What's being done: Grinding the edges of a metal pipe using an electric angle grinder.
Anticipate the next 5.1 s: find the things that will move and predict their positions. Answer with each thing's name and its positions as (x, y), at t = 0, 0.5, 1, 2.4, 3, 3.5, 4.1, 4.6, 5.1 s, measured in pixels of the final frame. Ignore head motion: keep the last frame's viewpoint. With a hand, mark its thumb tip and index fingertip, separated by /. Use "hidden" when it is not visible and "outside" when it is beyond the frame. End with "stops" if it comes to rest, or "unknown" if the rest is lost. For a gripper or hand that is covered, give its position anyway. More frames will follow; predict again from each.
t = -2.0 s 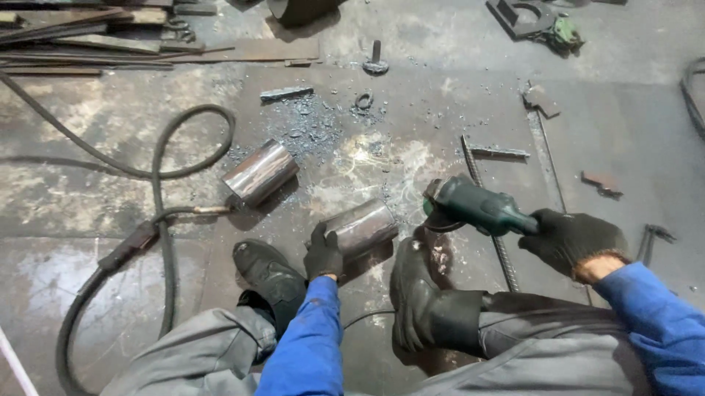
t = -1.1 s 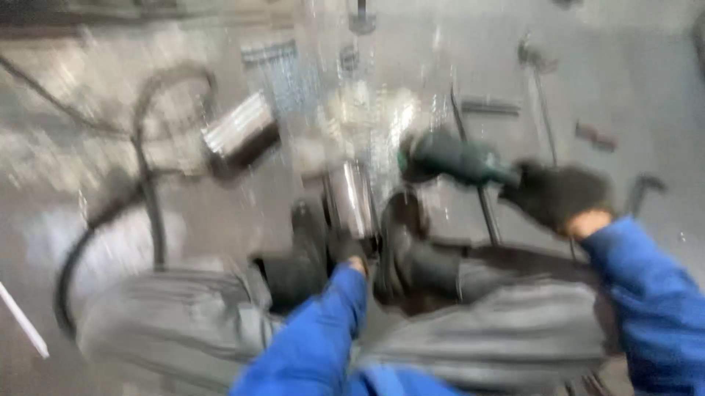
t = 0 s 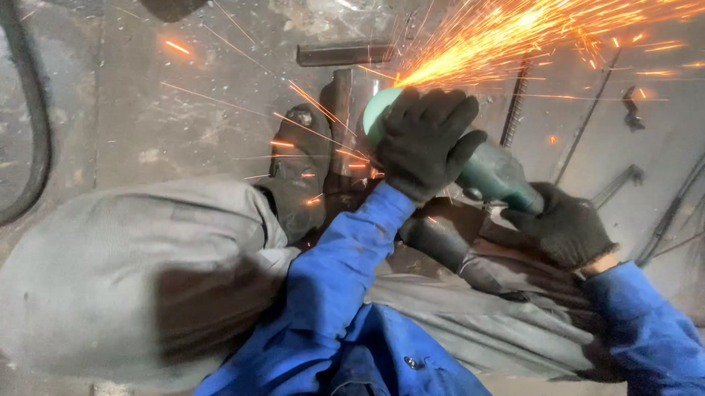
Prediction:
green angle grinder: (463, 154) (472, 147) (469, 135) (470, 146) (470, 144) (472, 157) (477, 141) (470, 160) (469, 130)
left hand: (486, 130)/(475, 98) (487, 116)/(486, 82) (481, 101)/(481, 70) (487, 107)/(483, 80) (489, 110)/(488, 83) (492, 118)/(490, 88) (504, 102)/(502, 72) (497, 123)/(495, 98) (483, 118)/(484, 91)
right hand: (509, 217)/(528, 192) (518, 213)/(522, 191) (512, 206)/(524, 191) (517, 218)/(518, 204) (518, 220)/(510, 203) (510, 225)/(511, 211) (514, 218)/(505, 202) (513, 220)/(506, 206) (509, 207)/(511, 199)

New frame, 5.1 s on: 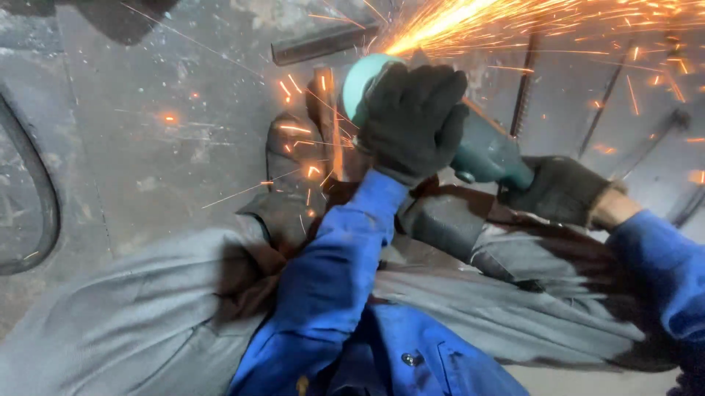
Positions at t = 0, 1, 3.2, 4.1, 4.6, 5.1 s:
green angle grinder: (455, 134) (461, 142) (470, 158) (477, 145) (472, 178) (477, 150)
left hand: (463, 131)/(460, 103) (466, 133)/(462, 100) (487, 153)/(490, 121) (496, 125)/(506, 90) (497, 130)/(507, 93) (508, 135)/(512, 105)
right hand: (507, 205)/(510, 194) (523, 208)/(512, 185) (514, 226)/(514, 205) (533, 189)/(508, 175) (520, 238)/(508, 218) (510, 187)/(494, 187)

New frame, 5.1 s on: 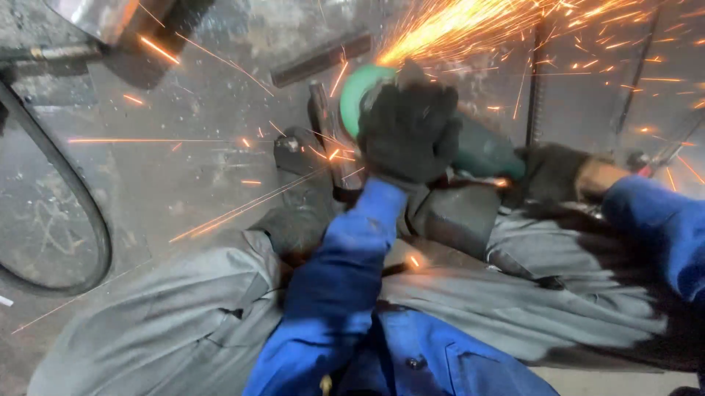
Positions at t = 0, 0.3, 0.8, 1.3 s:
green angle grinder: (449, 136) (454, 150) (439, 139) (417, 161)
left hand: (455, 116)/(449, 86) (462, 130)/(459, 100) (442, 120)/(438, 92) (388, 159)/(370, 132)
right hand: (503, 169)/(487, 171) (503, 196)/(490, 191) (502, 204)/(503, 189) (524, 210)/(517, 173)

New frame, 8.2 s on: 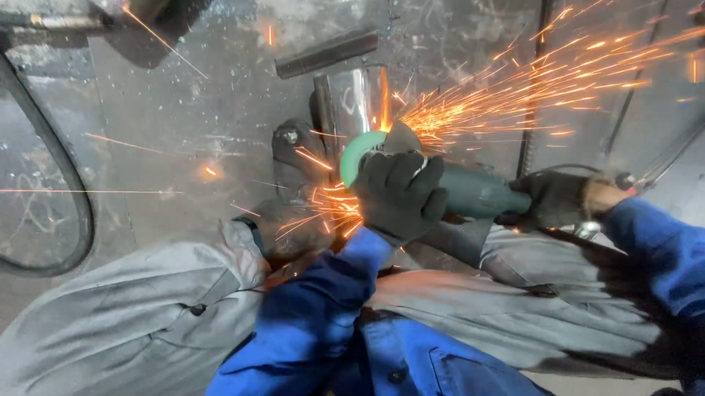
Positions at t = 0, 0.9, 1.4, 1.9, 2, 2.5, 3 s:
green angle grinder: (446, 186) (445, 169) (449, 171) (438, 162) (438, 190) (440, 192) (443, 199)
left hand: (443, 184)/(440, 158) (449, 163)/(447, 138) (451, 187)/(451, 156) (441, 162)/(436, 129) (438, 190)/(434, 163) (430, 187)/(432, 164) (436, 191)/(440, 170)
right hand: (512, 201)/(503, 208) (518, 214)/(510, 202) (516, 216)/(509, 203) (515, 207)/(505, 182) (515, 206)/(504, 183) (512, 231)/(503, 215) (524, 226)/(508, 207)

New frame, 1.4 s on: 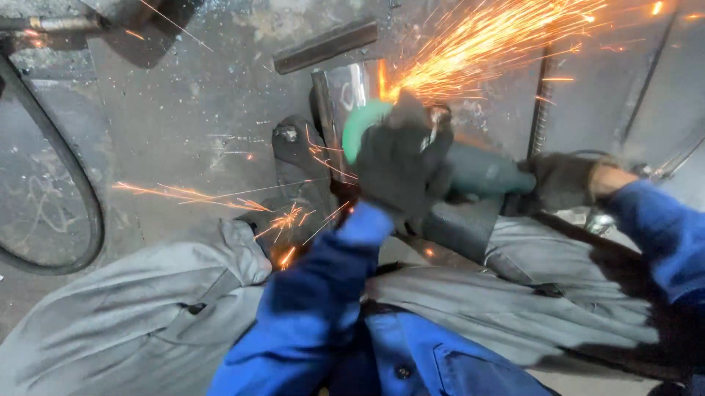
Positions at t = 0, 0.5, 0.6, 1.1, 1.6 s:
green angle grinder: (449, 164) (439, 155) (438, 184) (440, 186) (444, 193)
left hand: (449, 182)/(448, 150) (438, 156)/(433, 122) (435, 185)/(431, 157) (427, 182)/(428, 158) (433, 187)/(437, 165)
right hand: (520, 210)/(513, 196) (520, 200)/(510, 174) (520, 199)/(510, 175) (515, 226)/(507, 208) (529, 220)/(512, 200)

